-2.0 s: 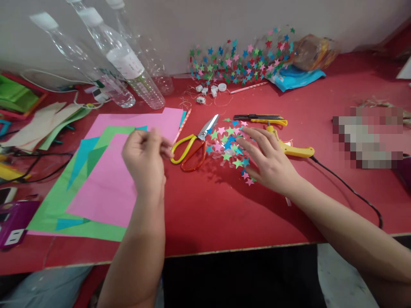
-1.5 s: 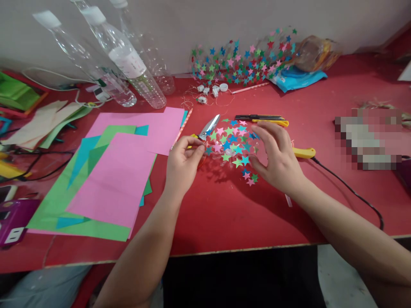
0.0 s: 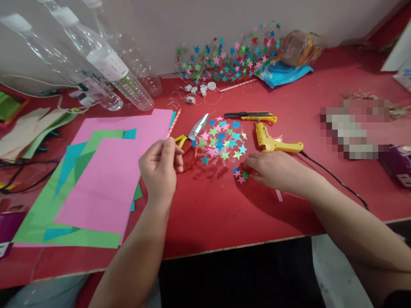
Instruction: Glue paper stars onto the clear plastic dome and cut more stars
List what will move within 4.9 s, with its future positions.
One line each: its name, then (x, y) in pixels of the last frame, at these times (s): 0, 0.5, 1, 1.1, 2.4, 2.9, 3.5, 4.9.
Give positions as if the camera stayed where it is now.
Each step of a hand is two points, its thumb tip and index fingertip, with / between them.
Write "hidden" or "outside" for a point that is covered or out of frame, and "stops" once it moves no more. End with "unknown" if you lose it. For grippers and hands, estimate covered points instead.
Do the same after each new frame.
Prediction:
yellow hot glue gun: (270, 143) (270, 143) (270, 143) (270, 143) (270, 143) (270, 143) (265, 141) (249, 172)
green paper star: (245, 175) (245, 175) hidden hidden (230, 180) (228, 178) (212, 167) (201, 156)
left hand: (175, 139)/(181, 154) (182, 142)/(185, 152) (186, 145)/(176, 143) (185, 145)/(180, 145) (234, 185)/(230, 189) (229, 184)/(229, 185) (205, 170)/(208, 177) (195, 158)/(200, 162)
right hand: (253, 170)/(251, 171) (254, 172)/(246, 173) (252, 173)/(249, 175) (254, 173)/(248, 174) (237, 180)/(236, 187) (238, 180)/(229, 183) (273, 144)/(261, 137) (233, 184)/(243, 184)

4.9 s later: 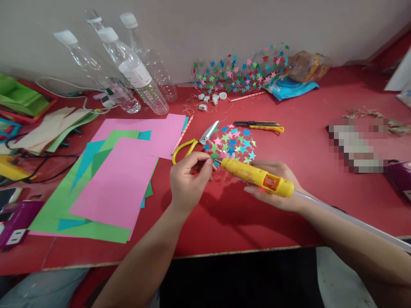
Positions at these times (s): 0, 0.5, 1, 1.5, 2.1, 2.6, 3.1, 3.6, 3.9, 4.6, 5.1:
yellow hot glue gun: (258, 177) (259, 177) (259, 177) (256, 184) (263, 173) (273, 153) stops
green paper star: (213, 160) (213, 159) (213, 158) (213, 158) (213, 159) (221, 166) (235, 177) (234, 172) stops
left hand: (209, 161)/(213, 165) (209, 161)/(213, 165) (209, 160)/(213, 165) (209, 160)/(213, 163) (208, 160)/(211, 162) (215, 167)/(218, 172) (230, 177)/(231, 183) (229, 176)/(233, 170) (229, 177)/(233, 168) (229, 177)/(235, 174) (230, 177)/(236, 174)
right hand: (244, 187)/(252, 188) (244, 186)/(253, 187) (244, 187)/(254, 188) (243, 188)/(258, 191) (261, 167)/(260, 170) (286, 158)/(282, 156) (245, 180)/(242, 180) (246, 172)/(242, 177) (243, 171)/(243, 177) (242, 173)/(239, 174) (240, 170)/(237, 173)

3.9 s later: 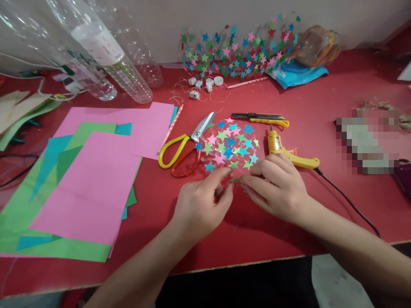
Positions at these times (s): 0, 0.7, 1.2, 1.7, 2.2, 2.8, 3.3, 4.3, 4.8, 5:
left hand: (228, 185)/(231, 172) (228, 184)/(234, 179) (228, 183)/(235, 180) (229, 181)/(233, 182) (227, 174)/(230, 179) (226, 172)/(227, 175) (224, 171)/(225, 174) (223, 170)/(228, 163) (213, 169)/(218, 165) (210, 167)/(214, 172)
right hand: (244, 178)/(245, 184) (243, 179)/(239, 181) (241, 176)/(237, 180) (242, 177)/(240, 178) (253, 169)/(252, 171) (265, 155)/(260, 156) (269, 150)/(262, 151) (267, 154)/(256, 150) (265, 158)/(256, 154) (260, 159)/(254, 155)

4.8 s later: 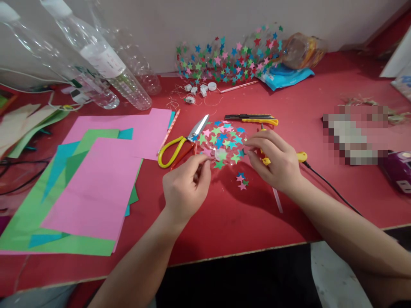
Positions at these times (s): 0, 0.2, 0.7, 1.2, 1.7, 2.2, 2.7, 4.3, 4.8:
clear plastic dome covered with paper stars: (220, 145) (218, 151) (220, 154) (217, 156) (221, 150) (225, 149) stops
yellow hot glue gun: (268, 152) (268, 152) (268, 152) (268, 152) (268, 152) (268, 152) (268, 152) hidden (281, 121)
pink paper star: (240, 179) (240, 179) (240, 179) (240, 179) (240, 179) (240, 179) hidden (200, 159) (180, 144)
left hand: (206, 164)/(210, 161) (203, 163)/(207, 167) (205, 162)/(200, 175) (196, 148)/(183, 142) (207, 149)/(202, 146) (202, 148)/(198, 144) (192, 148)/(190, 155) (197, 160)/(200, 167) (172, 148)/(175, 149)
right hand: (252, 152)/(243, 148) (248, 153)/(242, 150) (244, 158)/(237, 151) (240, 161)/(233, 151) (246, 141)/(235, 131) (259, 146)/(251, 143) (249, 177)/(249, 181) unknown

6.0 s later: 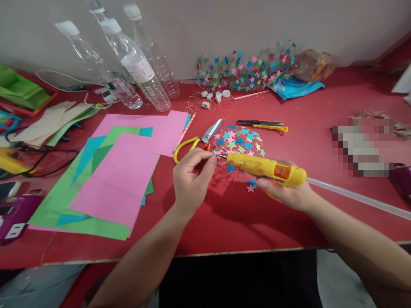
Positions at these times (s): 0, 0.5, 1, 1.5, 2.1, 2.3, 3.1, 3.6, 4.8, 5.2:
yellow hot glue gun: (266, 169) (266, 170) (266, 169) (281, 160) (277, 150) (279, 150) (280, 146) stops
pink paper star: (216, 155) (216, 156) (216, 155) (218, 157) (227, 166) (234, 170) (241, 179) (242, 174) stops
left hand: (214, 157)/(218, 165) (215, 157)/(219, 165) (215, 157)/(218, 166) (215, 159)/(219, 164) (222, 164)/(226, 173) (228, 169)/(230, 178) (236, 177)/(236, 187) (237, 178)/(239, 167) (236, 178)/(239, 175) (236, 177)/(239, 175)
right hand: (252, 182)/(243, 176) (252, 182)/(247, 179) (252, 183)/(247, 178) (262, 168)/(272, 169) (293, 157)/(284, 151) (284, 153)/(280, 145) (250, 183)/(246, 184) (249, 173)/(249, 174) (247, 171)/(246, 174) (246, 170)/(245, 173)

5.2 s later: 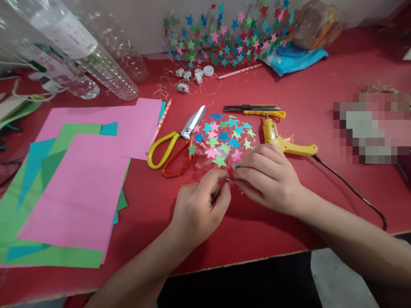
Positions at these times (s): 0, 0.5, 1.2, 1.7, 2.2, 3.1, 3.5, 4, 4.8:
pink paper star: (228, 179) (228, 177) (229, 172) hidden hidden hidden hidden hidden (228, 165)
left hand: (224, 184)/(228, 180) (225, 179)/(227, 178) (224, 174)/(225, 178) (225, 170)/(223, 174) (227, 171)/(223, 177) (226, 170)/(223, 173) (226, 173)/(226, 171) (225, 173)/(227, 169) (191, 151)/(188, 131)
right hand: (235, 177)/(235, 179) (239, 175)/(234, 174) (241, 172)/(236, 171) (241, 172)/(235, 172) (242, 173)/(235, 172) (241, 173)/(234, 172) (237, 172)/(232, 169) (235, 168)/(233, 171) (255, 156)/(244, 148)

